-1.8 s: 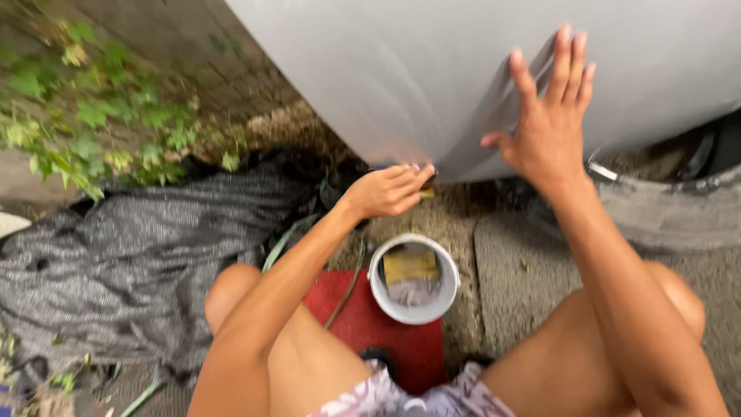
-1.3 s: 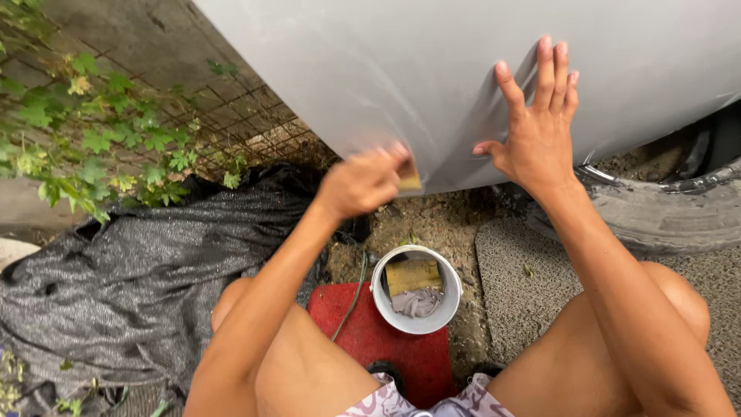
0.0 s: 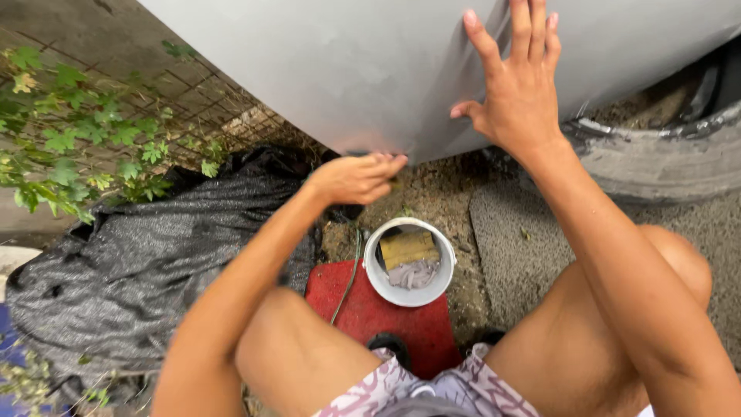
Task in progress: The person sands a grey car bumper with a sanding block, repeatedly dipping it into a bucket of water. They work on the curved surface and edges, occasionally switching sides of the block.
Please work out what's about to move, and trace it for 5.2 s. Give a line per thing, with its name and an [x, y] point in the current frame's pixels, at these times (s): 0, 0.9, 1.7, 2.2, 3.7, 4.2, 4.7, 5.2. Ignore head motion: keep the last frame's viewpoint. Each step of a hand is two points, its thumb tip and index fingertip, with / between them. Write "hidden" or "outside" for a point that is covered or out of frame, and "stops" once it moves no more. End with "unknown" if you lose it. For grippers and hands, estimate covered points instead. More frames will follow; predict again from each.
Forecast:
black and yellow sanding block: [382, 166] [422, 156] [429, 164] [411, 122] [339, 108] [358, 110] [362, 94] outside
left hand: [376, 186]/[377, 176] [421, 184]/[422, 169] [422, 176]/[424, 162] [407, 141]/[403, 132] [347, 126]/[337, 124] [358, 96]/[358, 112] [347, 89]/[351, 94] [314, 95]/[292, 105]
right hand: [456, 113]/[470, 19] [453, 111]/[470, 21] [467, 114]/[484, 20] [491, 100]/[505, 17] [334, 15]/[332, 8] [374, 115]/[340, 88] [395, 118]/[361, 83] outside

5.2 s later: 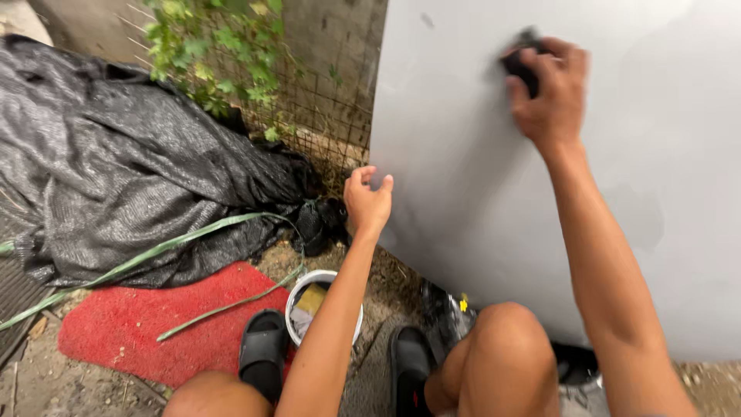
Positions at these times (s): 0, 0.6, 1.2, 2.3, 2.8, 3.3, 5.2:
black and yellow sanding block: [524, 65] [513, 113] [465, 127] [362, 204] [384, 115] hidden [398, 64]
left hand: [392, 170]/[375, 163] [385, 188]/[372, 167] [380, 183]/[370, 174] [331, 223]/[328, 218] [336, 212]/[334, 208] [360, 192]/[351, 177] [378, 169]/[366, 137]
right hand: [506, 91]/[511, 69] [507, 123]/[516, 108] [454, 162]/[470, 148] [366, 209]/[349, 192] [380, 137]/[378, 121] [512, 79]/[522, 66] [406, 74]/[407, 50]

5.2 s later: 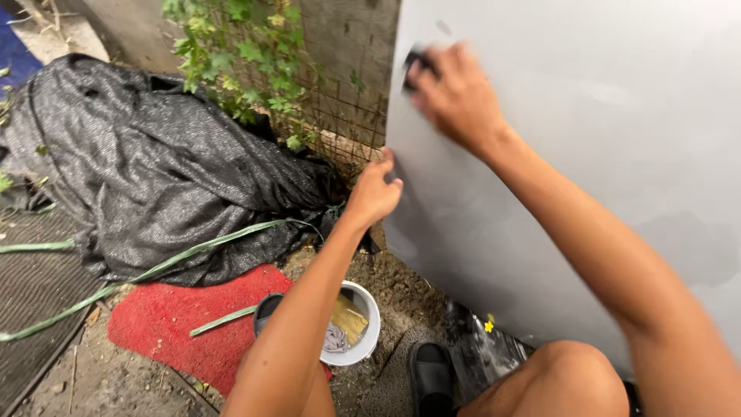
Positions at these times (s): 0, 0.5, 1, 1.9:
black and yellow sanding block: [418, 70] hidden hidden [423, 94]
right hand: [427, 81]/[427, 55] [392, 64]/[394, 53] [408, 50]/[414, 51] [426, 108]/[433, 90]

